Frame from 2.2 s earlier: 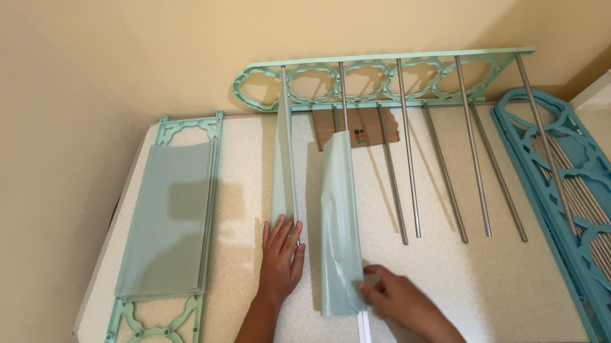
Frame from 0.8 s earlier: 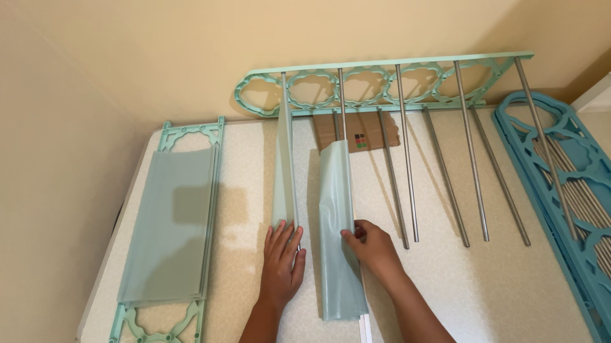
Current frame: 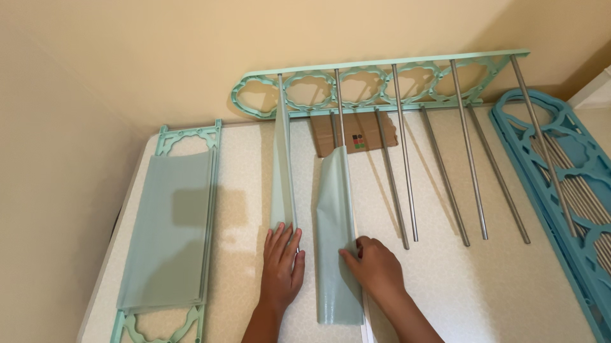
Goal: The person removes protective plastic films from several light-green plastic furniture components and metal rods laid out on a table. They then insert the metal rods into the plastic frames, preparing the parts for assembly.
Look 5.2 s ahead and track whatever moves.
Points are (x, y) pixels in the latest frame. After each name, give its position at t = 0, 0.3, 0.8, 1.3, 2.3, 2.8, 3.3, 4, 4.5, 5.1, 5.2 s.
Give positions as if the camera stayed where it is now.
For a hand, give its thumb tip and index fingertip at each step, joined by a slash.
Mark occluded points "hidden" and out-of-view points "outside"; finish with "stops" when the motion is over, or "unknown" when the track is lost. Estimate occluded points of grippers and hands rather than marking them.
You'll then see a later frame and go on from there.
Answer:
light-green plastic shelf sheet: (337, 236) (339, 237) (340, 255) (339, 264) (344, 267) (343, 270) (340, 275) (338, 287) (338, 298) (334, 311) (334, 311)
right hand: (341, 252)/(358, 249) (347, 260)/(358, 265) (349, 275)/(361, 277) (349, 281)/(363, 284) (353, 289)/(356, 280) (356, 234)/(365, 225) (346, 233)/(346, 238) (342, 256)/(344, 271) (342, 285)/(351, 302) (345, 317)/(355, 336) (345, 320)/(352, 337)

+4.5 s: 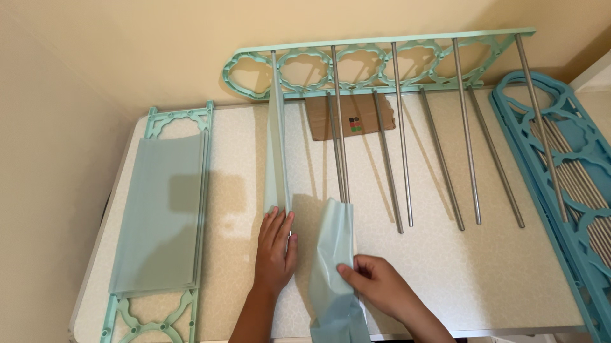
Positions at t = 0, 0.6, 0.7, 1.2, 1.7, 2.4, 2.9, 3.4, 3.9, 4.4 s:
light-green plastic shelf sheet: (335, 281) (331, 294) (331, 294) (333, 274) (346, 245) (366, 233) (348, 241) (321, 242) (280, 233) (165, 213)
left hand: (293, 234)/(291, 214) (294, 234)/(293, 214) (294, 234)/(293, 214) (294, 234)/(294, 212) (294, 233)/(292, 210) (304, 234)/(296, 212) (316, 245)/(320, 238) (283, 240)/(284, 229) (237, 241)/(231, 224) (125, 218)/(116, 203)
right hand: (339, 268)/(348, 285) (342, 300)/(352, 318) (342, 303)/(348, 320) (347, 284)/(344, 291) (367, 228)/(359, 238) (391, 206)/(372, 194) (386, 202)/(372, 188) (353, 229)/(352, 221) (324, 226)/(322, 214) (314, 240)/(310, 231)

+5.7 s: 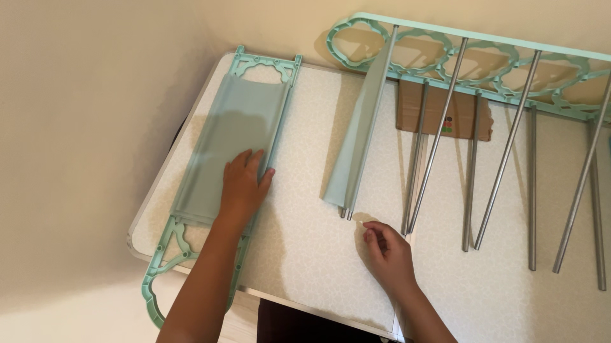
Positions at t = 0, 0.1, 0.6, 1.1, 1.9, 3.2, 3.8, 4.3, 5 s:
left hand: (271, 170)/(260, 151) (271, 172)/(260, 153) (273, 174)/(259, 156) (274, 179)/(260, 157) (271, 184)/(261, 163) (349, 206)/(336, 179) (358, 207)/(349, 188) (364, 206)/(357, 184) (372, 208)/(366, 182)
right hand: (367, 233)/(364, 227) (368, 233)/(364, 227) (369, 234)/(365, 227) (368, 233)/(364, 227) (369, 233)/(365, 227) (366, 231)/(364, 225) (366, 230)/(362, 223) (379, 205)/(377, 194) (375, 194)/(355, 190)

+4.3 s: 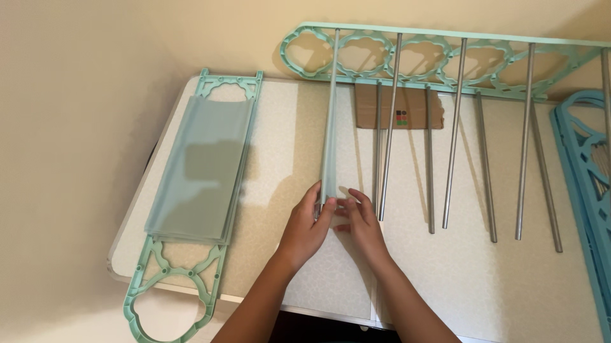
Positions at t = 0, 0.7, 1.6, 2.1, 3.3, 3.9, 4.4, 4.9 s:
left hand: (333, 200)/(326, 182) (337, 200)/(331, 178) (341, 201)/(329, 173) (346, 222)/(328, 172) (324, 220)/(327, 194) (323, 219)/(322, 191) (321, 218)/(319, 194) (322, 217)/(327, 199)
right hand: (351, 200)/(349, 190) (346, 190)/(327, 190) (333, 202)/(331, 195) (338, 208)/(335, 199) (341, 209)/(342, 191) (328, 211)/(327, 182) (325, 221)/(327, 190) (322, 225)/(325, 206)

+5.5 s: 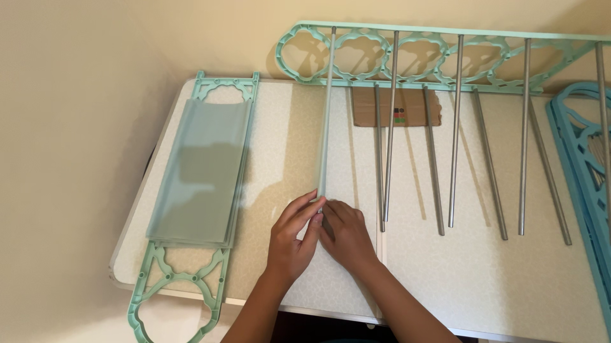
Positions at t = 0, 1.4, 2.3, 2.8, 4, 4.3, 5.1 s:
light-green plastic shelf sheet: (324, 131) (322, 136) (320, 143) (321, 141) (323, 145) (325, 147) (327, 159)
left hand: (320, 216)/(324, 198) (321, 223)/(318, 203) (320, 212)/(315, 197) (317, 186)/(300, 173) (330, 175)/(320, 175) (335, 179)/(323, 177) (336, 191)/(326, 190)
right hand: (318, 225)/(320, 205) (326, 190)/(325, 177) (326, 163)/(333, 147) (323, 203)/(332, 190) (331, 195)/(331, 186) (376, 201)/(393, 183) (390, 184)/(387, 176)

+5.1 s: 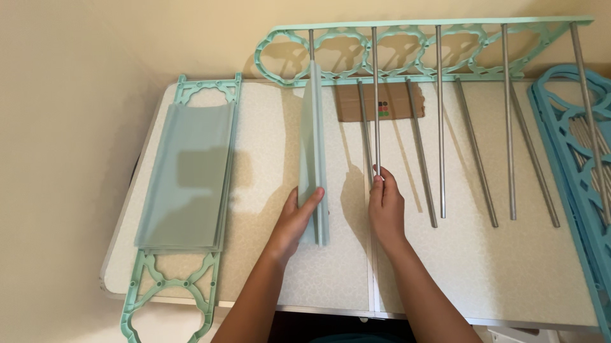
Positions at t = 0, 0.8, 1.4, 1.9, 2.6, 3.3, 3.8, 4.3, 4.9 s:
light-green plastic shelf sheet: (313, 157) (306, 202) (308, 202) (309, 204) (309, 221) (303, 245) (305, 247) (306, 247) (307, 260)
left hand: (323, 190)/(315, 189) (306, 240)/(287, 220) (318, 182)/(295, 170) (319, 186)/(298, 177) (319, 200)/(300, 193) (304, 216)/(294, 207) (316, 183)/(294, 175) (321, 184)/(301, 180) (321, 199)/(317, 207)

